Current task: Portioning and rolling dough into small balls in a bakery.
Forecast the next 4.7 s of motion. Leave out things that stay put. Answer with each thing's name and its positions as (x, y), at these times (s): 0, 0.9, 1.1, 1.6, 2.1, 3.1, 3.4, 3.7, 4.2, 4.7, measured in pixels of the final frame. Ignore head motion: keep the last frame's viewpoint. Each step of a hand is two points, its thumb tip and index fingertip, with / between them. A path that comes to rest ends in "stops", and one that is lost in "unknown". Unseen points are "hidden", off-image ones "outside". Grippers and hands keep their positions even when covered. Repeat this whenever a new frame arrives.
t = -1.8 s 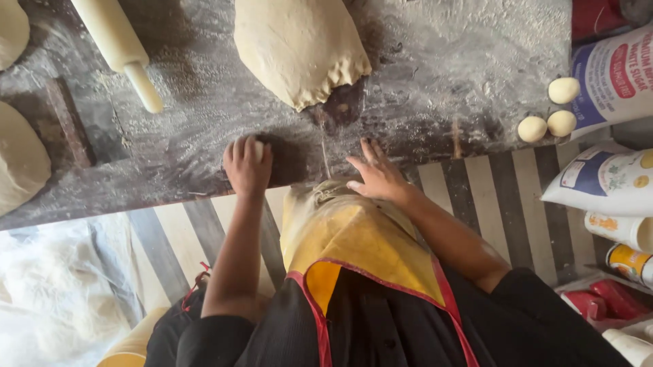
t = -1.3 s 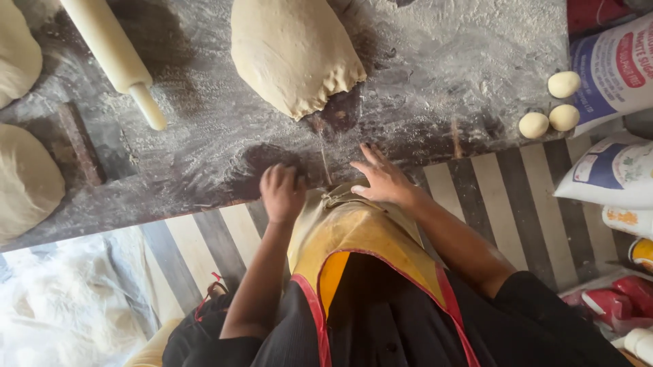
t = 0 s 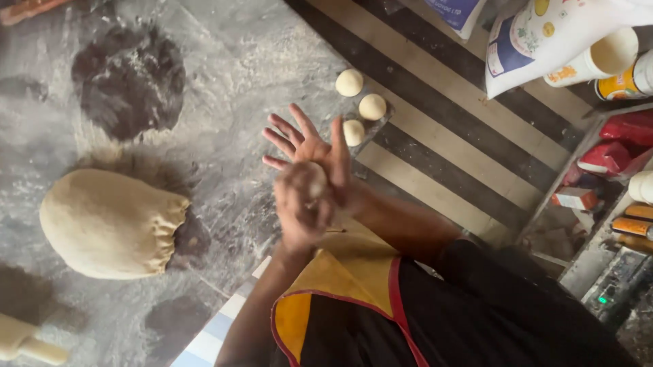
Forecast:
small dough ball: (314, 181) (328, 115) (330, 105) (326, 108) stops
left hand: (319, 182)/(301, 165) (350, 94)/(339, 65) (318, 143)/(304, 115) (279, 224)/(278, 216) (240, 259)/(237, 253) (191, 202)/(195, 193) (211, 243)/(201, 227) (160, 292)/(156, 287) (177, 304)/(172, 307) (163, 297)/(159, 292)
right hand: (337, 124)/(285, 114) (415, 84)/(394, 80) (387, 96)/(382, 90) (328, 110)/(314, 111) (295, 131)/(283, 126) (221, 279)/(219, 265) (224, 258)/(215, 252) (216, 264)/(208, 251) (236, 258)/(227, 236) (218, 278)/(212, 265)

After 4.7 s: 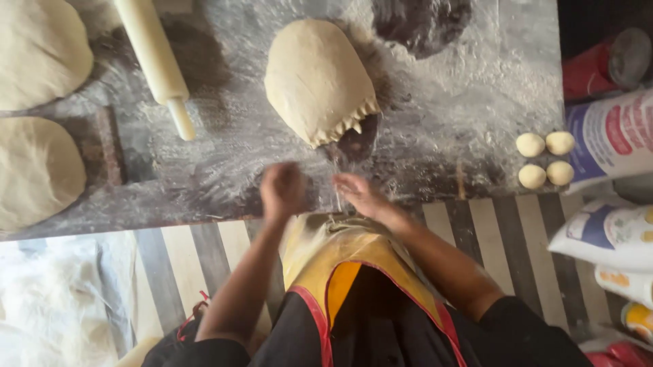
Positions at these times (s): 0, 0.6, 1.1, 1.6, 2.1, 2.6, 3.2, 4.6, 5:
small dough ball: hidden (361, 187) (256, 194) (263, 193) (270, 191) (277, 189) hidden hidden hidden
left hand: (296, 169)/(296, 164) (247, 162)/(221, 146) (273, 193)/(264, 183) (289, 202)/(287, 194) (288, 194)/(289, 194) (304, 185)/(303, 182) (285, 184)/(282, 181) (391, 176)/(389, 158) (403, 193)/(404, 169)
right hand: (338, 191)/(333, 179) (367, 185)/(361, 174) (362, 173)/(362, 155) (351, 203)/(354, 178) (351, 202)/(354, 177) (352, 206)/(355, 175) (355, 207)/(357, 178) (401, 147)/(359, 136) (455, 143)/(395, 96)

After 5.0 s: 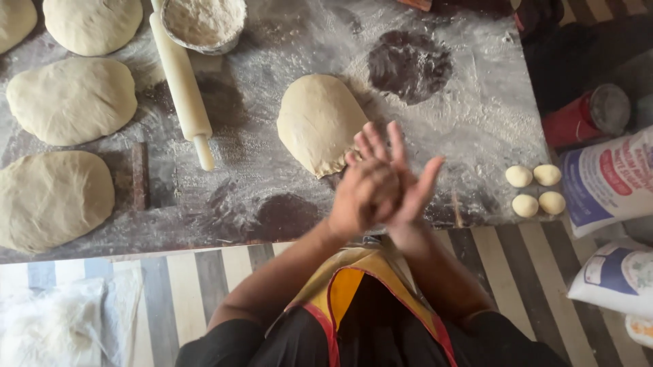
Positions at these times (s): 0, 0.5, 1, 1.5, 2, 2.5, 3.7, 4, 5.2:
small dough ball: (518, 176) (518, 176) (518, 176) (518, 176) (518, 176) (518, 176) (518, 176) (518, 176) (499, 180)
small dough ball: hidden (365, 169) (350, 184) (308, 179) (290, 202) (275, 222) (633, 107) (565, 136) (546, 146)
left hand: (396, 201)/(395, 178) (369, 175)/(364, 159) (355, 178)/(351, 167) (315, 179)/(308, 169) (292, 217)/(287, 209) (290, 220)/(281, 212) (546, 141)/(553, 113) (520, 151)/(524, 130) (382, 220)/(383, 213)
right hand: (437, 159)/(385, 124) (398, 158)/(368, 138) (364, 164)/(364, 172) (330, 186)/(325, 190) (335, 189)/(342, 164) (349, 184)/(349, 169) (472, 222)/(470, 216) (529, 214)/(526, 207) (494, 186)/(487, 177)

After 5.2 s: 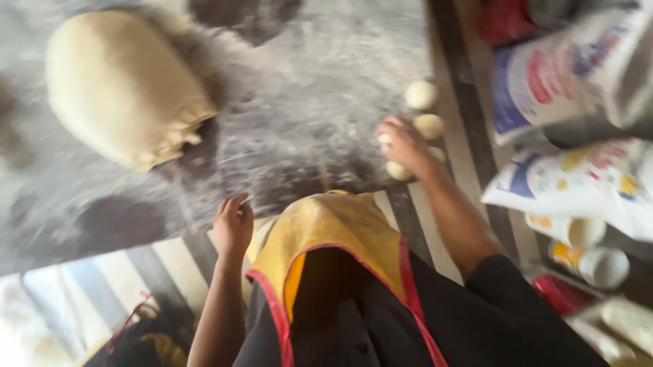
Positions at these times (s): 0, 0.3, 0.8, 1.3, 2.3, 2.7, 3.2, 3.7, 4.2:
small dough ball: hidden hidden hidden hidden (131, 233) (132, 229) (162, 229) (155, 225) (148, 221)
small dough scrap: hidden hidden hidden hidden hidden (212, 161) (239, 234) (244, 210) (244, 215)
left hand: (246, 204)/(247, 196) (197, 215)/(197, 207) (185, 153)/(185, 139) (217, 135)/(226, 127) (140, 226)/(133, 220) (154, 233)/(148, 222) (180, 218)/(178, 211) (166, 204)/(166, 202) (164, 216)/(157, 209)
right hand: (387, 142)/(379, 133) (352, 146)/(349, 134) (205, 150)/(196, 135) (205, 166)/(208, 156) (214, 180)/(212, 173) (210, 161)/(207, 156) (233, 237)/(232, 235) (257, 207)/(249, 200) (254, 214)/(246, 203)

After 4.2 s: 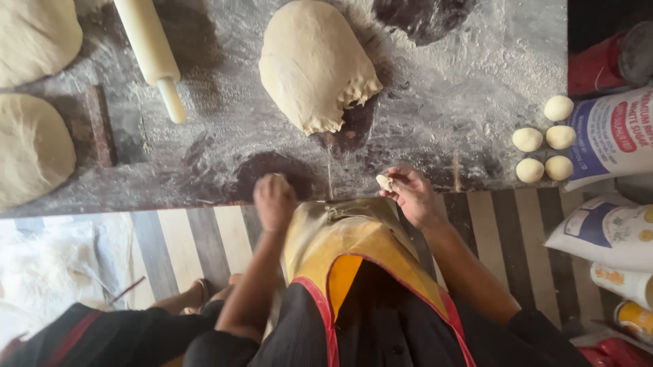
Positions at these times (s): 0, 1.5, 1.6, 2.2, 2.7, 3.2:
left hand: (290, 180)/(286, 172) (280, 183)/(276, 178) (293, 179)/(291, 174) (285, 178)/(278, 171) (298, 177)/(294, 170) (288, 182)/(261, 156)
right hand: (393, 183)/(390, 171) (354, 192)/(355, 172) (355, 193)/(355, 173) (356, 192)/(357, 174) (343, 146)/(343, 139) (339, 124)/(340, 119)

